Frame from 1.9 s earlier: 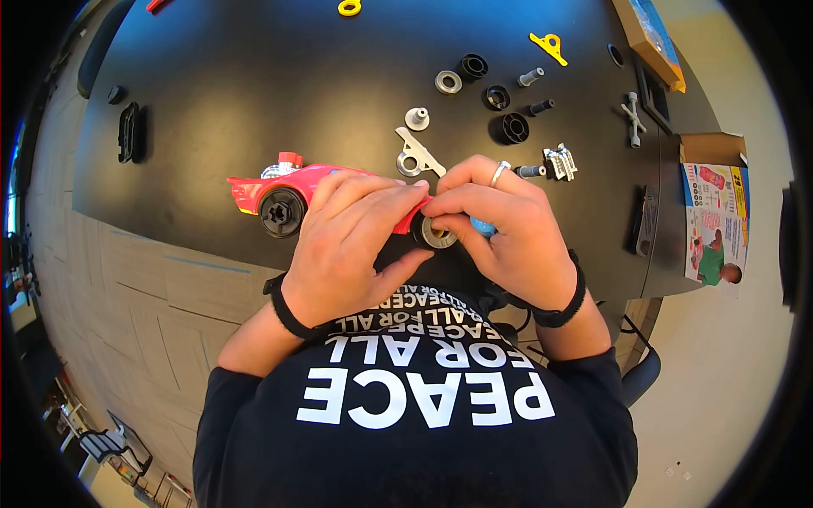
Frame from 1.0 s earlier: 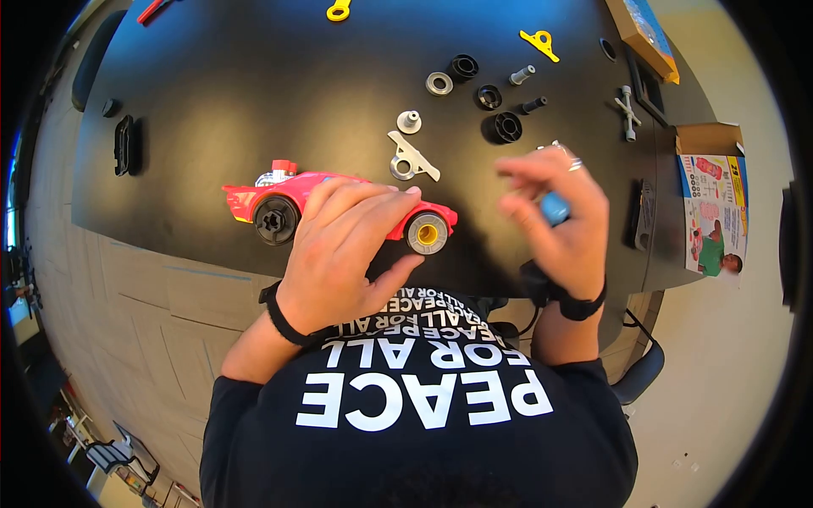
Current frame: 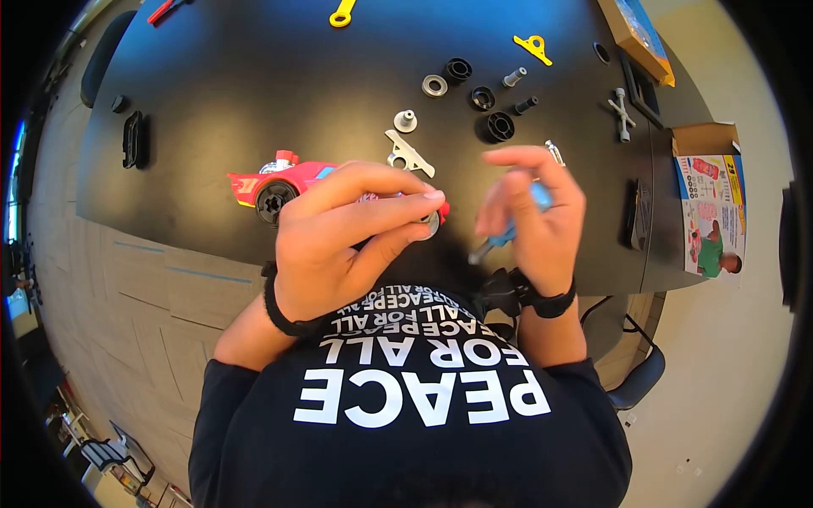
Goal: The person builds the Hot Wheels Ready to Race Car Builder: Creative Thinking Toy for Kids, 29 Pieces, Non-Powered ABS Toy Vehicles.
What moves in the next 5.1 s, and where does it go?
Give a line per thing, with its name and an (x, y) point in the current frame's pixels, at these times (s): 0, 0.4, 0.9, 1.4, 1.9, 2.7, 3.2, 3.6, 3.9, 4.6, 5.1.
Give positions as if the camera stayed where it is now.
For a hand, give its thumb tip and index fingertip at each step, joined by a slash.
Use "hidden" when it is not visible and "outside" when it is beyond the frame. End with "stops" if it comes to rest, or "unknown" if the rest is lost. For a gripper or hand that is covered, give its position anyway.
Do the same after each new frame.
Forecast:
red and yellow toy car: (318, 184) (333, 191) (325, 196) (322, 197) (320, 197) (330, 191) (348, 198) (348, 201) (337, 199) (326, 187) (307, 152)
blue-handled screwdriver: (512, 225) (543, 228) (441, 236) (433, 235) (431, 228) (459, 232) (539, 197) (541, 186) (537, 185) (569, 201) (569, 201)
silver hubcap ring: (428, 224) (428, 224) (428, 224) (428, 224) (428, 224) (428, 224) (421, 223) (412, 245) (387, 260) (340, 263) hidden
gray bolt: (471, 191) (422, 222) (408, 223) (405, 228) (405, 226) (416, 232) (422, 225) (413, 248) (388, 264) (339, 265) hidden
left hand: (422, 223)/(431, 193) (435, 238)/(446, 182) (430, 229)/(432, 200) (425, 231)/(438, 157) (412, 224)/(434, 136) (427, 247)/(456, 153) (337, 211)/(363, 155) (336, 221)/(362, 177) (326, 224)/(336, 203) (301, 204)/(315, 196) (329, 213)/(290, 149)
right hand: (504, 172)/(486, 163) (631, 227)/(584, 196) (432, 248)/(411, 207) (453, 270)/(431, 205) (442, 263)/(417, 191) (463, 268)/(458, 214) (532, 205)/(543, 190) (536, 192)/(549, 178) (531, 191)/(543, 176) (456, 196)/(464, 173) (491, 135)/(517, 107)

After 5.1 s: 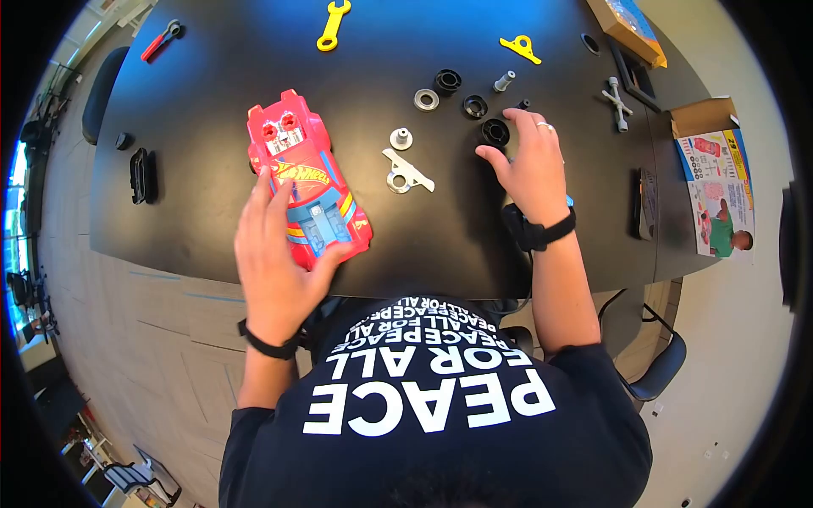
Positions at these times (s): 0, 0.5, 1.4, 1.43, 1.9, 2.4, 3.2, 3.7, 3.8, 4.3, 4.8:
red and yellow toy car: (307, 180) (278, 174) (365, 238) (365, 237) (336, 242) (319, 247) (340, 240) (363, 247) (365, 248) stops
large black wheel: (494, 133) (486, 154) (409, 203) (406, 206) (354, 202) (318, 209) (355, 197) (397, 201) (397, 203) (401, 207) (400, 211)
black hubcap ring: (473, 107) (473, 107) (473, 107) (473, 107) hidden hidden (455, 163) (415, 205) (408, 206) (400, 213) (395, 217)
left hand: (334, 236)/(291, 179) (312, 242)/(251, 168) (368, 290)/(337, 182) (368, 291)/(337, 182) (339, 295)/(319, 186) (312, 251)/(312, 184) (339, 236)/(316, 166) (383, 242)/(337, 168) (385, 245)/(339, 170) (393, 246)/(350, 171) (386, 246)/(351, 169)
right hand: (487, 143)/(508, 112) (484, 174)/(484, 127) (424, 222)/(412, 167) (422, 225)/(408, 169) (452, 130)/(449, 92) (430, 141)/(424, 120) (458, 152)/(440, 140) (417, 192)/(406, 171) (413, 195)/(399, 176) (408, 201)/(394, 177) (401, 240)/(380, 186)

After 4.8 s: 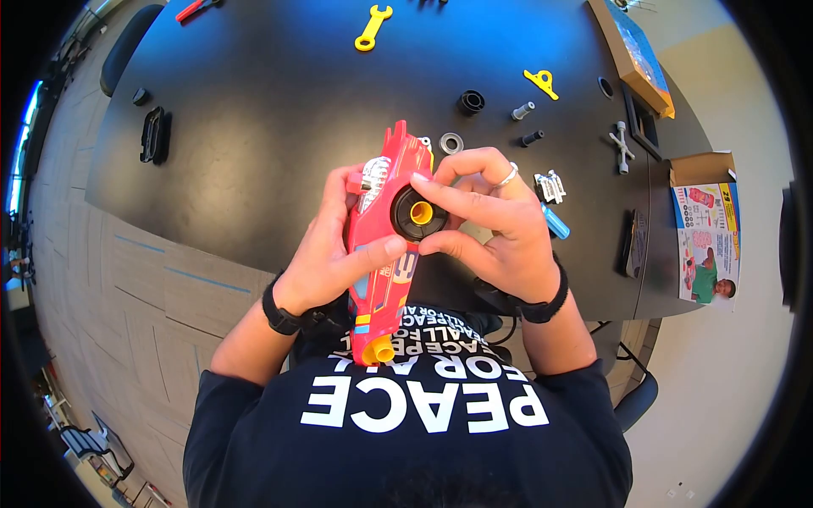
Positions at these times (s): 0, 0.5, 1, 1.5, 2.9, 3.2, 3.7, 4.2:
red and yellow toy car: (386, 241) (333, 225) (344, 230) (353, 232) (364, 230) (359, 231) (374, 226) (362, 214)
blue-handled screwdriver: (551, 220) (551, 220) (551, 220) (551, 220) (542, 213) (522, 198) (503, 218) (493, 208)
large black wheel: (417, 212) (334, 170) (352, 183) (365, 182) (380, 183) (392, 189) (421, 204) (409, 185)
black hubcap ring: (420, 213) (334, 167) (354, 181) (364, 179) (382, 181) (394, 186) (426, 203) (412, 183)
black bolt: (531, 137) (531, 137) (510, 145) (470, 160) (385, 183) (403, 188) (433, 206) (420, 187)
left hand: (405, 241)/(379, 165) (321, 191)/(329, 153) (333, 195)/(335, 166) (348, 195)/(340, 159) (358, 214)/(349, 160) (372, 230)/(345, 152) (397, 249)/(336, 143) (392, 235)/(318, 129)
right hand: (420, 237)/(414, 182) (492, 178)/(504, 152) (529, 141)/(540, 127) (484, 154)/(450, 152) (547, 223)/(549, 202) (523, 213)/(529, 185) (517, 221)/(521, 185) (494, 223)/(509, 187)

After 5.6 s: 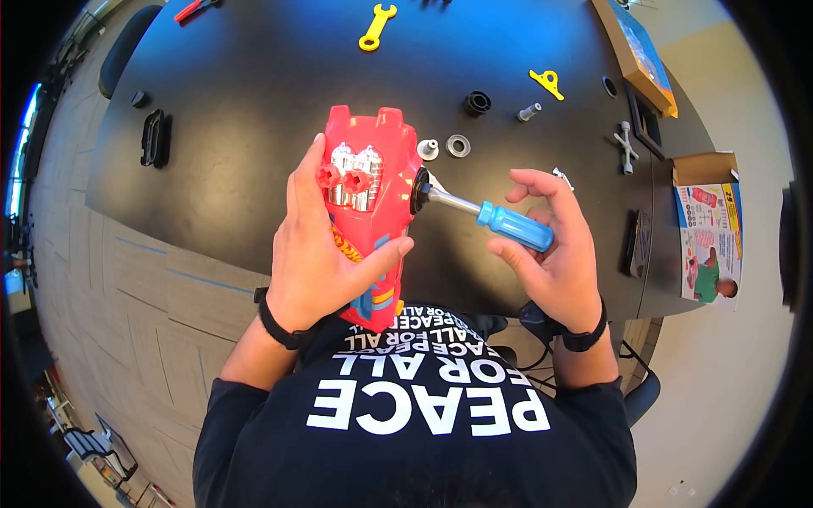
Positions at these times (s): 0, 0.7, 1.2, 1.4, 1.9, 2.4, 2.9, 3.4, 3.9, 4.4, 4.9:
red and yellow toy car: (371, 220) (375, 222) (356, 213) (347, 218) (347, 213) (355, 190) (349, 192) stops
blue-handled screwdriver: (494, 217) (495, 223) (519, 194) (514, 144) (503, 111) (464, 255) (483, 147) (523, 179) (497, 237) (436, 258) (437, 258)
large black wheel: (418, 190) (423, 197) (388, 178) (352, 164) (348, 157) (352, 131) (345, 134) stops
black hubcap ring: (422, 190) (427, 197) (392, 178) (353, 163) (350, 154) (355, 128) (346, 131) stops
black bolt: (428, 192) (431, 199) (399, 180) (354, 162) (351, 153) (356, 126) (348, 129) stops
small black wheel: (476, 103) (476, 103) (476, 103) (476, 103) (480, 109) (409, 260) (400, 264) stops
silver hubcap ring: (457, 146) (457, 146) (457, 146) (457, 146) (457, 146) (457, 146) (457, 146) (481, 189) (430, 263) (395, 268) (397, 264)
left hand: (401, 240)/(321, 133) (404, 243)/(326, 136) (380, 230)/(309, 132) (338, 212)/(321, 156) (332, 193)/(323, 150) (346, 169)/(328, 138) (332, 170)/(325, 137) stops
right hand: (492, 230)/(510, 183) (491, 238)/(502, 203) (492, 206)/(503, 185) (493, 145)/(507, 126) (470, 115)/(487, 101) (414, 295)/(404, 236) (453, 159)/(469, 125) (482, 181)/(480, 174) (437, 257)/(433, 237) (403, 264)/(398, 248) (406, 276)/(403, 239)

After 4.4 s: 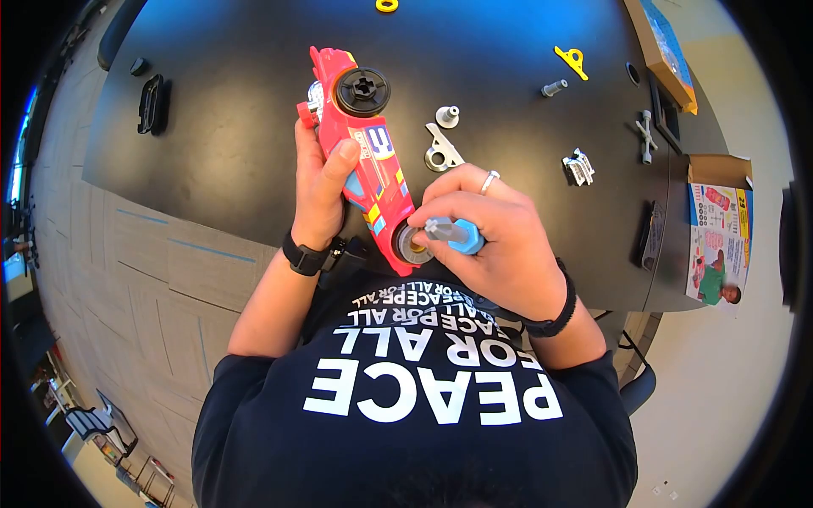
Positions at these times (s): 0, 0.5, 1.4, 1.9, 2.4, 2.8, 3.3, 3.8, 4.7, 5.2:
blue-handled screwdriver: (459, 234) (458, 230) (568, 168) (464, 253) (507, 260) (512, 254) (492, 258) (498, 252) (500, 263) (499, 258)
large black wheel: (361, 93) (360, 94) (362, 95) (363, 93) (379, 90) stops
black hubcap ring: (363, 90) (362, 91) (363, 92) (365, 91) (382, 89) stops
black bolt: (365, 86) (364, 88) (365, 90) (366, 89) (386, 87) stops
small black wheel: (409, 243) (412, 240) (414, 241) (415, 241) (428, 238) stops
silver hubcap ring: (414, 244) (416, 239) (416, 243) (418, 241) (432, 238) stops
gray bolt: (554, 88) (554, 88) (500, 161) (424, 247) (438, 240) (441, 241) (434, 244) stops
left hand: (343, 132)/(336, 97) (343, 135)/(335, 97) (348, 138)/(339, 100) (351, 135)/(337, 100) stops
right hand: (420, 239)/(417, 221) (423, 252)/(422, 211) (512, 172)/(494, 154) (430, 261)/(416, 217) (522, 266)/(527, 237) (537, 247)/(532, 217) (503, 279)/(527, 206) (502, 264)/(526, 193) (480, 285)/(518, 178) (493, 271)/(515, 177)

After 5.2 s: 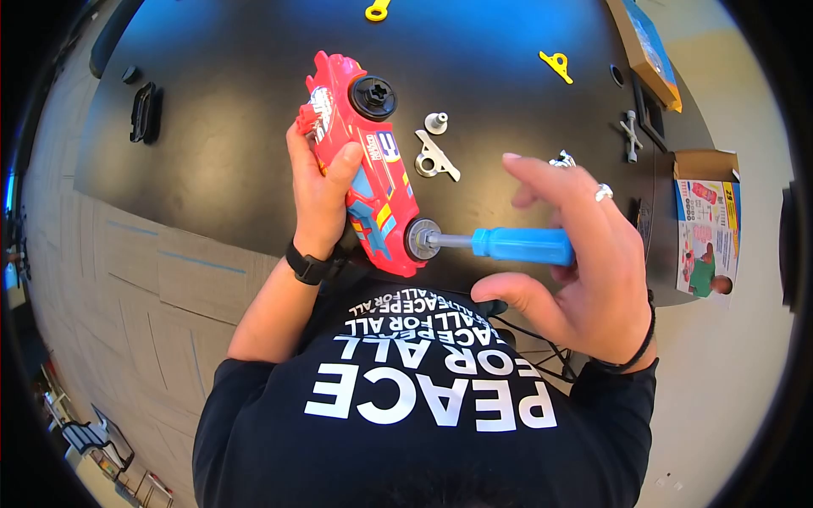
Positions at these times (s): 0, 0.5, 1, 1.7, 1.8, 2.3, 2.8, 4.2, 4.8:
red and yellow toy car: (363, 164) (363, 165) (349, 164) (307, 165) (305, 165) (316, 165) (332, 138) (322, 146) (335, 148)
blue-handled screwdriver: (497, 244) (492, 248) (551, 221) (524, 156) (524, 156) (537, 180) stops
large black wheel: (371, 98) (371, 99) (345, 99) (251, 146) (244, 149) (246, 144) (261, 144) (248, 143) (261, 143)
black hubcap ring: (373, 97) (374, 98) (346, 98) (238, 156) (233, 158) (236, 151) (252, 155) hidden hidden
black bolt: (377, 94) (378, 95) (348, 95) (234, 160) (229, 162) (232, 154) (250, 160) hidden hidden
small black wheel: (420, 239) (419, 240) (404, 240) (355, 247) (346, 251) (343, 252) (384, 220) (351, 222) (364, 225)
silver hubcap ring: (424, 239) (423, 240) (407, 241) (349, 258) (340, 262) (333, 263) (377, 232) (343, 234) (355, 236)
gray bolt: (429, 239) (429, 242) (409, 243) (346, 263) (337, 267) (330, 267) (375, 235) (342, 237) (354, 240)
silver spoiler with ring: (434, 156) (434, 156) (434, 156) (434, 156) (434, 156) (437, 168) (438, 185) (405, 227) (414, 201)
left hand: (350, 137)/(325, 107) (351, 138)/(330, 107) (322, 139)/(313, 106) (256, 171)/(308, 115) (251, 170)/(293, 123) (297, 167)/(312, 117) (307, 155)/(311, 115) (318, 160)/(302, 126) (331, 154)/(335, 125)
right hand: (487, 267)/(505, 176) (489, 269)/(502, 224) (515, 219)/(535, 209) (512, 167)/(521, 148) (512, 164)/(521, 146) (439, 189)/(435, 168) (434, 200)/(445, 175) (420, 228)/(421, 217) (420, 197)/(435, 168)

